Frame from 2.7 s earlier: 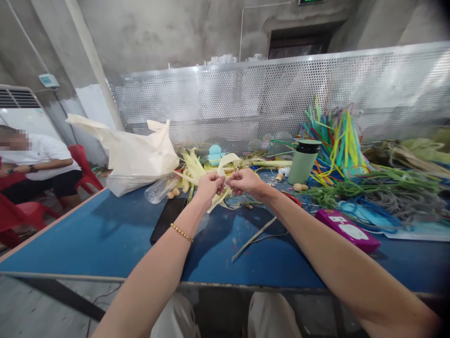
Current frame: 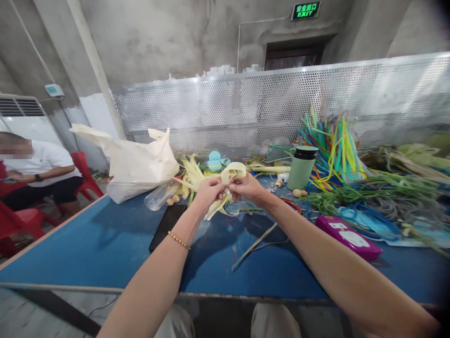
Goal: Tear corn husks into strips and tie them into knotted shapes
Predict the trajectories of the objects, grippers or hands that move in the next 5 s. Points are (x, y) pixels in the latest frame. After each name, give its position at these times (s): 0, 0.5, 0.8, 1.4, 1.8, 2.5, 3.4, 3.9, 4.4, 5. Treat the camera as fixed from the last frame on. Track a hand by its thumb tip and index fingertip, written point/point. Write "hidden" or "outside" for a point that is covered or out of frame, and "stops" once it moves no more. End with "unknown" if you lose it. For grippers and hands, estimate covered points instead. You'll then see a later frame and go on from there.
long pale corn husk strip: (229, 171) (218, 187) (217, 187) (226, 172) (229, 177) (229, 181) (230, 181) (227, 184) (228, 177) (229, 177)
left hand: (229, 186)/(225, 191) (218, 174)/(214, 183) (218, 175)/(216, 184) (228, 184)/(224, 187) (227, 187)/(224, 189) (224, 190)/(223, 195) (227, 188)/(225, 188) (229, 185)/(230, 184) (227, 180)/(223, 183) (228, 176)/(227, 179)
right hand: (229, 190)/(229, 190) (224, 203)/(226, 204) (219, 201)/(224, 204) (222, 187)/(232, 193) (224, 189)/(231, 193) (227, 191)/(232, 194) (224, 186)/(227, 186) (224, 185)/(227, 186) (231, 183)/(234, 186) (232, 184)/(237, 185)

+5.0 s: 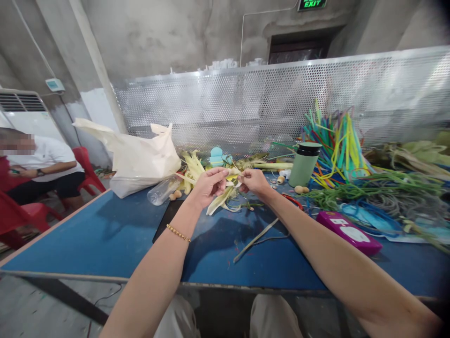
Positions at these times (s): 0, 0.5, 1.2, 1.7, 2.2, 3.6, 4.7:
long pale corn husk strip: (231, 173) (193, 161) (228, 182) (224, 178) (217, 175) (228, 226) (228, 226)
pointed yellow-green corn husk: (220, 199) (220, 199) (220, 199) (220, 199) (220, 199) (209, 165) (225, 171)
left hand: (231, 171)/(230, 174) (200, 155)/(201, 157) (231, 188)/(230, 185) (228, 179)/(228, 178) (221, 179)/(220, 182) (216, 175)/(214, 176) (223, 184)/(222, 178)
right hand: (234, 179)/(239, 181) (248, 186)/(253, 185) (224, 190)/(230, 194) (217, 192)/(223, 194) (235, 186)/(231, 188) (230, 187)/(230, 183) (220, 181)/(229, 186)

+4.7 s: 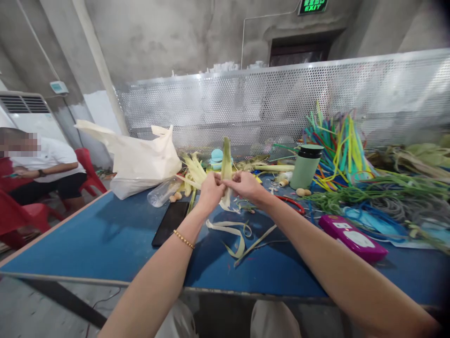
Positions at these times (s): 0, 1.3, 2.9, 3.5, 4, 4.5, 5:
pointed yellow-green corn husk: (226, 174) (228, 177) (227, 175) (226, 177) (219, 193) (221, 191) (226, 191)
broad green corn husk piece: hidden hidden hidden hidden (224, 175) (326, 113) hidden
left hand: (224, 186)/(223, 180) (230, 187)/(226, 187) (228, 186)/(228, 188) (226, 190)/(227, 192) (221, 189)/(221, 192) (225, 193)/(225, 196) (230, 187)/(232, 195)
right hand: (221, 184)/(231, 188) (230, 181)/(236, 186) (231, 185)/(231, 186) (230, 189)/(231, 190) (232, 177)/(233, 178) (286, 142)/(281, 141) (227, 183)/(233, 189)

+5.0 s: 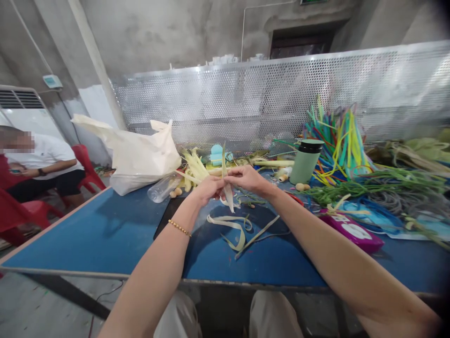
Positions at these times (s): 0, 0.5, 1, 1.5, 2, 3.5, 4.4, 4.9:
pointed yellow-green corn husk: (226, 185) (227, 176) (227, 175) (221, 187) (221, 175) (228, 183) (220, 176) (222, 181)
thin corn husk strip: (340, 202) (309, 194) (273, 186) (233, 176) (239, 173) (241, 171) (252, 168) (248, 171)
left hand: (230, 182)/(232, 190) (228, 186)/(231, 187) (226, 186)/(230, 187) (224, 175)/(227, 176) (236, 173)/(235, 180) (238, 171)/(238, 177) (235, 169)/(236, 177) (242, 184)/(238, 190)
right hand: (227, 177)/(232, 184) (281, 185)/(284, 188) unknown

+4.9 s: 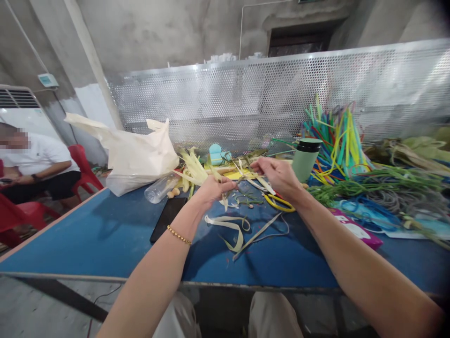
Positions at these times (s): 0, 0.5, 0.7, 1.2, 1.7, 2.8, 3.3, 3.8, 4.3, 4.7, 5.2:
pointed yellow-green corn husk: (219, 181) (220, 185) (222, 187) (223, 183) (224, 184) (223, 177) (233, 180) (237, 179) stops
thin corn husk strip: (244, 172) (245, 171) (239, 176) (243, 175) (237, 174) (256, 171) hidden hidden hidden hidden hidden
left hand: (240, 184)/(236, 190) (238, 181)/(234, 186) (239, 183)/(233, 188) (245, 178)/(239, 182) (238, 172)/(229, 181) (232, 182)/(234, 182) (243, 188)/(240, 192) (236, 184)/(232, 188) (238, 186)/(233, 189) stops
right hand: (256, 161)/(253, 171) (267, 156)/(263, 162) (242, 178)/(242, 180) (240, 183)/(241, 188) (237, 180)/(236, 186) (256, 174)/(258, 176) (234, 180)/(235, 185) (234, 184)/(239, 189) (235, 186)/(240, 192) stops

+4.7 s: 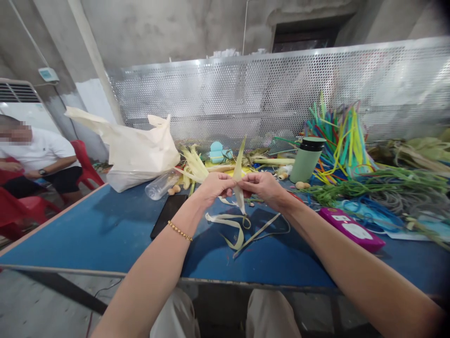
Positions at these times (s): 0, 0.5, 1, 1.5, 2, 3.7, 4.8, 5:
pointed yellow-green corn husk: (238, 176) (239, 176) (239, 176) (240, 188) (239, 190) (217, 170) (234, 182) (233, 183)
left hand: (239, 185)/(235, 188) (238, 186)/(237, 189) (238, 187)/(235, 190) (238, 187)/(235, 189) (235, 190)/(234, 193) (221, 165)/(221, 170) (240, 177)/(242, 183) (239, 177)/(240, 183)

